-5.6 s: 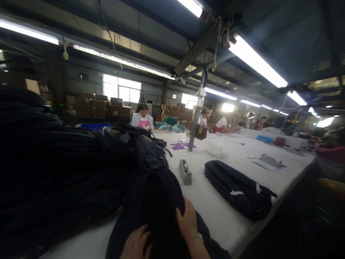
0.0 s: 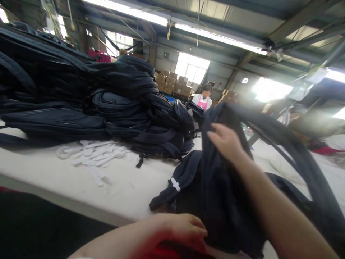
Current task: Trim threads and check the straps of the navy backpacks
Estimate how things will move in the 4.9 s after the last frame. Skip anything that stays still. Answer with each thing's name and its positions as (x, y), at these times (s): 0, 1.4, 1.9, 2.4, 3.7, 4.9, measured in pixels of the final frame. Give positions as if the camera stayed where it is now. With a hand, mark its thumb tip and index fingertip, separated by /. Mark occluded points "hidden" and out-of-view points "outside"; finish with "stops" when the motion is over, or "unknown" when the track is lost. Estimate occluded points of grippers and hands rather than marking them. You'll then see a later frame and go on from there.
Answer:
navy backpack: hidden (199, 182) (179, 189) (197, 192) (205, 199) (192, 194)
left hand: (207, 238)/(206, 244) (171, 217)/(181, 207) (160, 231)/(167, 212) (170, 199)/(173, 182) (137, 216)/(146, 219) (143, 191)/(147, 192)

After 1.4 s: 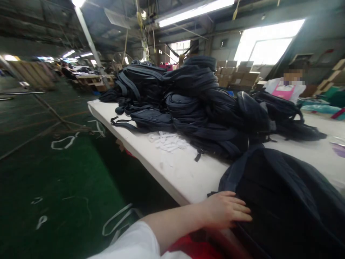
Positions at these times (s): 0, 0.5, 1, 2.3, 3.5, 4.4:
navy backpack: (288, 205) (252, 200) (291, 219) (319, 239) (289, 218) (277, 215)
left hand: (239, 224)/(252, 221) (227, 232)/(234, 216) (242, 206)/(244, 188) (213, 206)/(220, 213) (214, 185)/(218, 188) (224, 191)/(223, 188)

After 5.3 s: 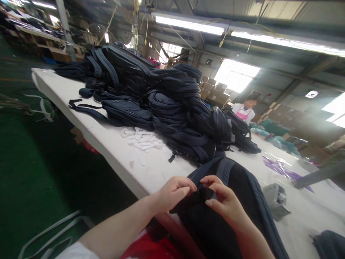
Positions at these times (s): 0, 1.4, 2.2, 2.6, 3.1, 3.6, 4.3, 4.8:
navy backpack: (229, 209) (223, 213) (225, 214) (226, 215) (228, 218) (232, 217) (234, 217) (237, 224)
left hand: (193, 192)/(195, 199) (196, 188)/(187, 187) (209, 169)/(203, 169) (220, 181)/(213, 180) (205, 180)/(198, 179) (203, 193)/(198, 191) (201, 191)/(196, 189) (223, 182)/(226, 181)
right hand: (204, 201)/(206, 200) (242, 181)/(237, 188) (240, 173)/(240, 164) (215, 189)/(214, 176) (229, 179)/(231, 174) (247, 167)/(244, 161) (257, 180)/(251, 166) (243, 194)/(236, 173)

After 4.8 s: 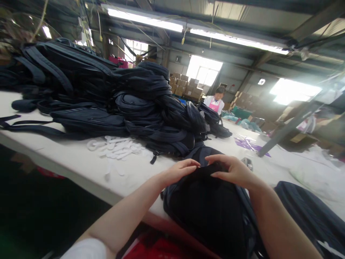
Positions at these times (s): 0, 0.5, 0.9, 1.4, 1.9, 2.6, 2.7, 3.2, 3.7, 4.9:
navy backpack: (211, 201) (211, 202) (219, 195) (214, 201) (209, 197) (213, 199) (212, 200) (217, 201) (215, 203) (211, 192)
left hand: (196, 170)/(200, 168) (203, 150)/(209, 149) (189, 168)/(197, 167) (170, 185)/(174, 187) (172, 171)/(179, 198) (193, 172)/(192, 187) (195, 179)/(193, 185) (184, 169)/(186, 174) (182, 171)/(182, 181) (183, 179)/(181, 188)
right hand: (213, 175)/(206, 159) (205, 178)/(203, 178) (193, 182)/(187, 196) (204, 163)/(194, 165) (208, 163)/(205, 163) (180, 201)/(179, 208) (177, 204)/(175, 214) (183, 195)/(172, 187) (191, 175)/(188, 185) (233, 128)/(229, 122)

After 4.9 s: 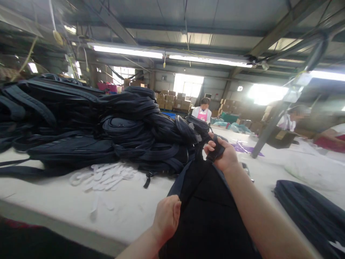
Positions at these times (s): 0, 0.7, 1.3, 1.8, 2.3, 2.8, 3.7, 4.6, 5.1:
navy backpack: (208, 212) (209, 225) (205, 217) (211, 218) (217, 219) (219, 219) (216, 218) (195, 194) hidden
white fabric strip: (95, 209) (95, 209) (95, 209) (95, 209) (95, 209) (95, 209) (95, 209) (95, 209) (98, 202)
left hand: (178, 202)/(178, 213) (180, 204)/(177, 208) (187, 205)/(180, 204) (191, 188)/(192, 200) (191, 194)/(191, 206) (178, 187)/(180, 199) (174, 222)/(173, 234) (154, 213)/(158, 230) (107, 206)/(101, 207)
right hand: (216, 139)/(212, 134) (219, 143)/(215, 138) (218, 145)/(210, 141) (196, 193)/(186, 197) (173, 243)/(170, 233) (186, 199)/(175, 214) (187, 197)/(181, 209) unknown

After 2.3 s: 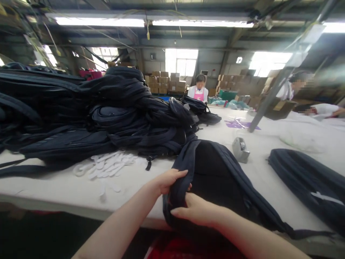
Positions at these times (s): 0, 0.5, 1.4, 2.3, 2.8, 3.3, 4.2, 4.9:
navy backpack: (213, 189) (215, 188) (213, 188) (192, 170) hidden hidden (214, 187) (213, 191)
white fabric strip: (103, 193) (103, 193) (103, 193) (103, 193) (104, 187) (120, 180) (171, 184) (175, 188)
left hand: (189, 171)/(189, 181) (176, 166)/(178, 176) (174, 195)/(175, 204) (156, 190)/(162, 203) (113, 190)/(108, 191) (123, 190)/(122, 192) (180, 188)/(179, 193) (179, 187)/(180, 193)
right hand: (173, 212)/(171, 205) (184, 175)/(175, 189) (185, 174)/(181, 184) unknown

